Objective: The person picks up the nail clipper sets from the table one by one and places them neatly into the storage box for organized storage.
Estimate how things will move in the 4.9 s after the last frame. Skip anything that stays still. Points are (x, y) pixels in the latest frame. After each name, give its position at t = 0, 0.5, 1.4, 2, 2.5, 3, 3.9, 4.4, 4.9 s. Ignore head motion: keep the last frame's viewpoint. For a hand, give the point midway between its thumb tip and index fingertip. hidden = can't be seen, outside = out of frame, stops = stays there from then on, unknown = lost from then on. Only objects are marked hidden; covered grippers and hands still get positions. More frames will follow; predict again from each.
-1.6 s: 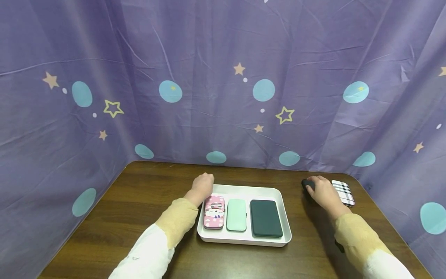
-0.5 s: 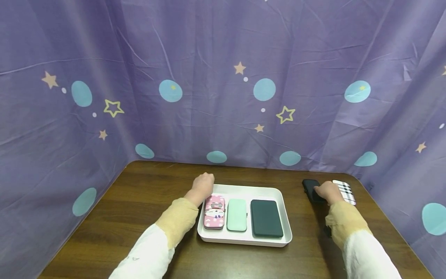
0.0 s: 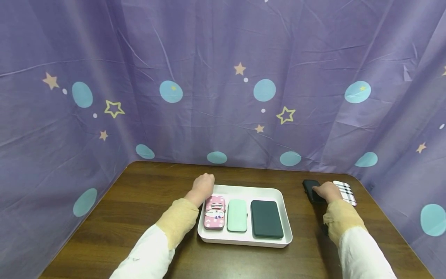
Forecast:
black nail clipper case: (313, 191) (313, 190) (314, 191) (314, 191) (315, 191) (314, 188) (310, 182) (305, 180) (297, 180)
right hand: (315, 189) (315, 189) (316, 191) (316, 191) (317, 191) (313, 188) (309, 182) (305, 180) (297, 180)

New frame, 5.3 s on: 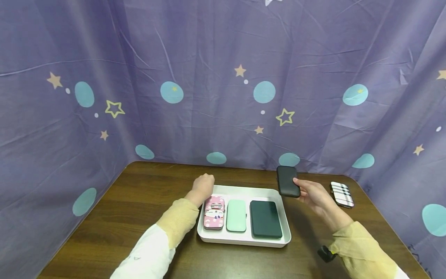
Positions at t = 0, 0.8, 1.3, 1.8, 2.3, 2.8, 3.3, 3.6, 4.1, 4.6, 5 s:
black nail clipper case: (289, 181) (267, 187) (255, 193) (248, 199) (241, 204) (237, 207) (236, 208) stops
right hand: (288, 181) (266, 187) (254, 192) (247, 198) (239, 203) (236, 205) (236, 207) (236, 208) (236, 210) stops

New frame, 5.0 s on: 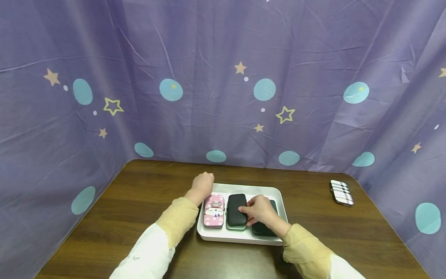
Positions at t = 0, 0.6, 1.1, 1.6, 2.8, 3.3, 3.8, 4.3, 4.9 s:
right hand: (237, 210) (238, 212) (238, 212) (239, 209) (265, 196) (283, 190) (295, 187) (307, 187) (320, 188)

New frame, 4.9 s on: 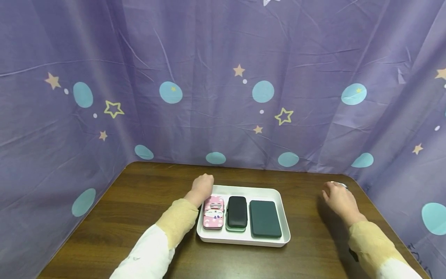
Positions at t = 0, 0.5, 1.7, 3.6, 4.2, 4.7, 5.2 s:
white plaid nail clipper case: (341, 185) (341, 185) (338, 190) hidden (336, 188) (333, 184) (329, 181)
right hand: (319, 189) (334, 189) (342, 196) unknown

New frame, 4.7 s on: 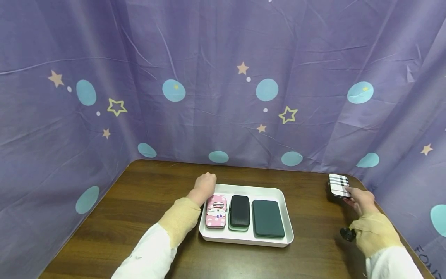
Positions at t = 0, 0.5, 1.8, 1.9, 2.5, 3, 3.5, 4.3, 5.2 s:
white plaid nail clipper case: (339, 185) (335, 182) (321, 177) (320, 177) (309, 179) (301, 184) (292, 191) (274, 201) (268, 208)
right hand: (343, 190) (337, 185) (324, 179) (322, 179) (312, 181) (304, 184) (295, 191) (277, 200) (269, 207)

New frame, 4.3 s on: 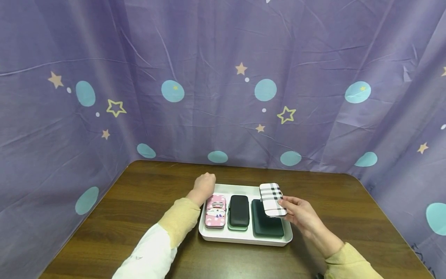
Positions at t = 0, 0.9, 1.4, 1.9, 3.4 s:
white plaid nail clipper case: (272, 200) (267, 208) (266, 210) (267, 212) hidden
right hand: (275, 200) (267, 206) (267, 209) (267, 212) unknown

